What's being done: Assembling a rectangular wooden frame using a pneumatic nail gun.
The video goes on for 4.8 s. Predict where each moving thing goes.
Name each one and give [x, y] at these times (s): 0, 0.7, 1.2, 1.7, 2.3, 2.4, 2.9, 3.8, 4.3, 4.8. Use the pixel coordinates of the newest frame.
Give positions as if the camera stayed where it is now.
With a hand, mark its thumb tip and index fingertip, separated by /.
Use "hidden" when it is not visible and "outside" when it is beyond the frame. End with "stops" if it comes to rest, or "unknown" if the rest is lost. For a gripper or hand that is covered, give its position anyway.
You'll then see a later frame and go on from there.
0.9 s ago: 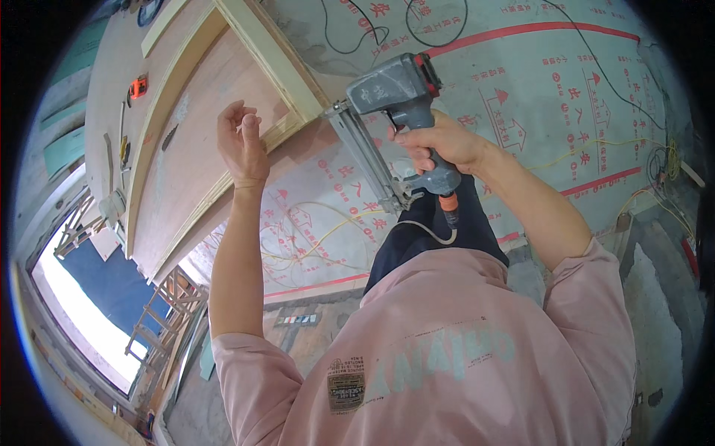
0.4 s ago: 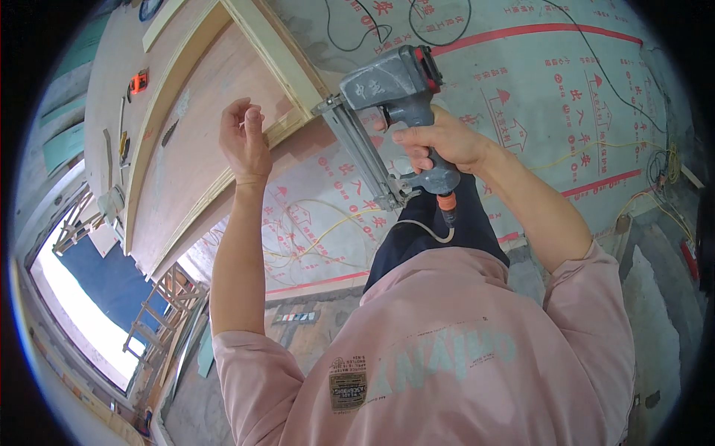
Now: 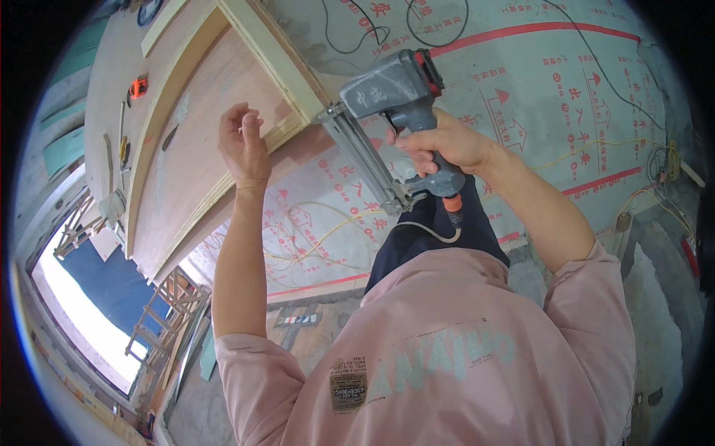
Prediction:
grey pneumatic nail gun: [394, 120] [390, 115] [388, 110] [401, 107] [390, 108] [394, 107] [391, 107] [397, 103] [392, 108] [389, 106]
left hand: [251, 111]/[247, 105] [251, 113]/[249, 106] [250, 115]/[249, 107] [276, 117]/[281, 118] [269, 115]/[264, 98] [269, 114]/[262, 98] [272, 114]/[266, 98] stops
right hand: [398, 142]/[385, 140] [395, 135]/[379, 133] [394, 130]/[374, 126] [401, 123]/[386, 121] [397, 129]/[379, 127] [400, 127]/[383, 126] [396, 127]/[381, 127] [398, 119]/[384, 122] [395, 125]/[381, 127] [396, 128]/[375, 125]

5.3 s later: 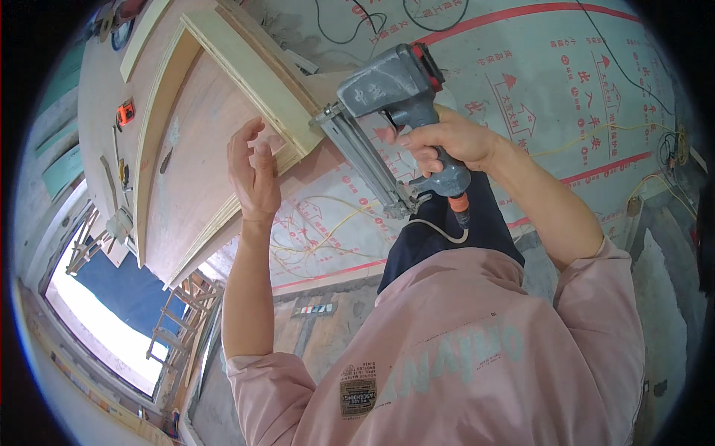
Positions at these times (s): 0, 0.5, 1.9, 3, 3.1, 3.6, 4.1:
grey pneumatic nail gun: [395, 119] [391, 124] [394, 129] [305, 95] [241, 121] [190, 298] [170, 312]
left hand: [264, 141]/[260, 121] [261, 142]/[258, 121] [256, 142]/[254, 122] [322, 254]/[280, 258] [305, 271]/[272, 278] [317, 276]/[316, 275] [331, 302]/[329, 298]
right hand: [402, 144]/[385, 143] [401, 148]/[386, 147] [403, 157]/[385, 153] [310, 79]/[313, 100] [241, 99]/[264, 130] [209, 303]/[201, 295] [183, 314]/[175, 308]

